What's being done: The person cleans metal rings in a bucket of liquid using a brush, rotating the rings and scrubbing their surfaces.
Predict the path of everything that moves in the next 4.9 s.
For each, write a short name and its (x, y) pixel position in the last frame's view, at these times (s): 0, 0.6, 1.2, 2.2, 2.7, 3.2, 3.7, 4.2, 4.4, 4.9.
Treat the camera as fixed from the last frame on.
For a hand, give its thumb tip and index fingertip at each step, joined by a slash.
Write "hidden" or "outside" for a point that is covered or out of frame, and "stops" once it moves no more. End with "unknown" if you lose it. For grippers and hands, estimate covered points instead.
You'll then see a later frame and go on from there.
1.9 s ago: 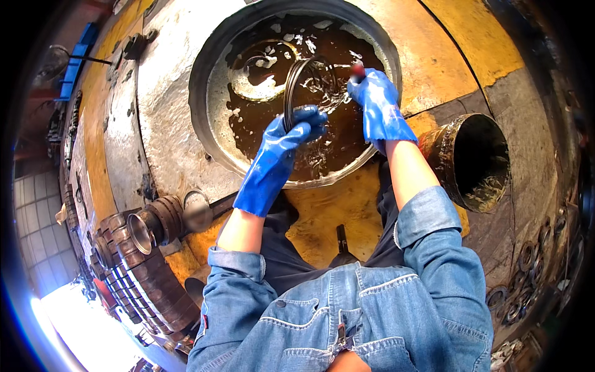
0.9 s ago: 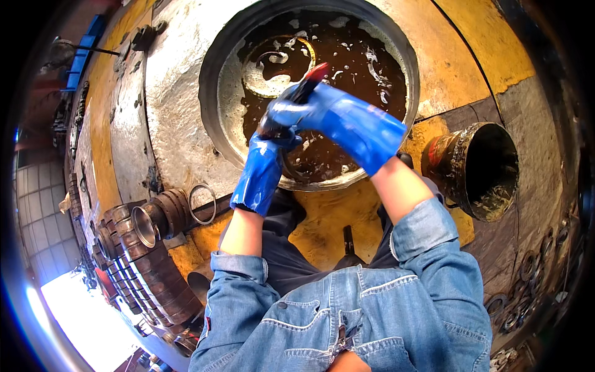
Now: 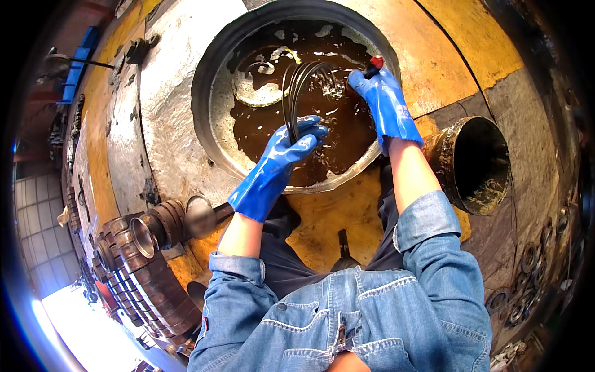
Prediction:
bunch of thin metal rings: (309, 98) (281, 133) (289, 130) (286, 132) (283, 147) (305, 126) (304, 122) (284, 131) (280, 139) (293, 127)
brush with red-tipped black handle: (366, 74) (301, 87) (323, 83) (308, 85) (283, 101) (346, 80) (360, 74) (315, 83) (290, 95) (338, 85)
left hand: (307, 130)/(313, 119) (273, 132)/(278, 126) (276, 130)/(280, 122) (274, 128)/(282, 126) (280, 136)/(283, 129) (303, 129)/(312, 125) (289, 119)/(301, 119) (272, 134)/(275, 129) (277, 133)/(279, 123) (285, 128)/(291, 124)
right hand: (353, 76)/(363, 79) (276, 104)/(280, 107) (311, 83)/(314, 89) (280, 98)/(279, 103) (273, 113)/(278, 116) (332, 81)/(336, 86) (342, 72)/(340, 76) (303, 85)/(309, 91) (280, 103)/(283, 109) (326, 90)/(333, 94)

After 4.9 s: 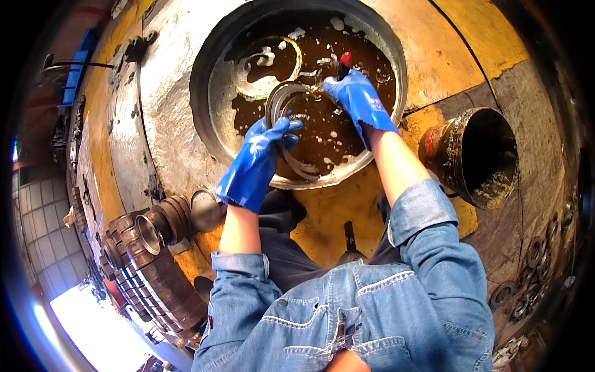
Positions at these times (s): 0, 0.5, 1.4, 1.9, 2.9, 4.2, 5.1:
bunch of thin metal rings: (294, 119) (304, 108) (283, 127) (257, 93) (276, 94) hidden (287, 89)
brush with red-tipped black handle: (339, 74) (366, 62) (306, 76) (324, 70) (308, 114) (324, 65) (320, 58)
left hand: (285, 120)/(292, 116) (302, 117)/(314, 111) (277, 120)/(283, 115) (223, 104)/(238, 87) (245, 111)/(274, 101) (272, 145)/(269, 144) (247, 62)/(285, 70)
right hand: (327, 79)/(334, 83) (354, 58)/(360, 64) (294, 82)/(291, 89) (306, 73)/(314, 63) (286, 126)/(291, 134) (330, 78)/(336, 80) (339, 47)/(335, 53)

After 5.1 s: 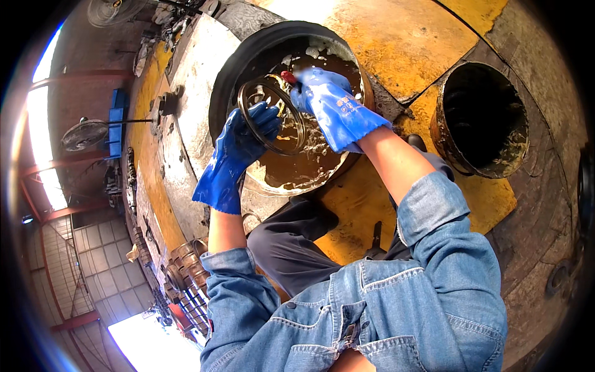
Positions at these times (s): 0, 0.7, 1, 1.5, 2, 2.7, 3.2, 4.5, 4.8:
bunch of thin metal rings: (271, 116) (284, 134) (280, 139) (269, 131) (271, 125) (270, 127) (285, 132) (285, 153) (289, 152)
brush with red-tipped black handle: (293, 82) (301, 86) (324, 96) (278, 132) (281, 131) (277, 139) (314, 125) (280, 90) (276, 89)
left hand: (234, 106)/(267, 101) (245, 129)/(279, 117) (240, 135)/(275, 121) (233, 135)/(270, 113) (233, 137)/(265, 114) (237, 136)/(268, 115) (266, 126)/(277, 119) (253, 157)/(264, 152) (257, 159)/(265, 160)
right hand: (305, 66)/(303, 74) (299, 95)/(308, 92) (322, 109)/(331, 106) (261, 140)/(275, 136) (270, 140)/(282, 139) (260, 157)/(258, 156) (316, 138)/(328, 134) (298, 118)/(298, 101) (295, 115)/(295, 98)

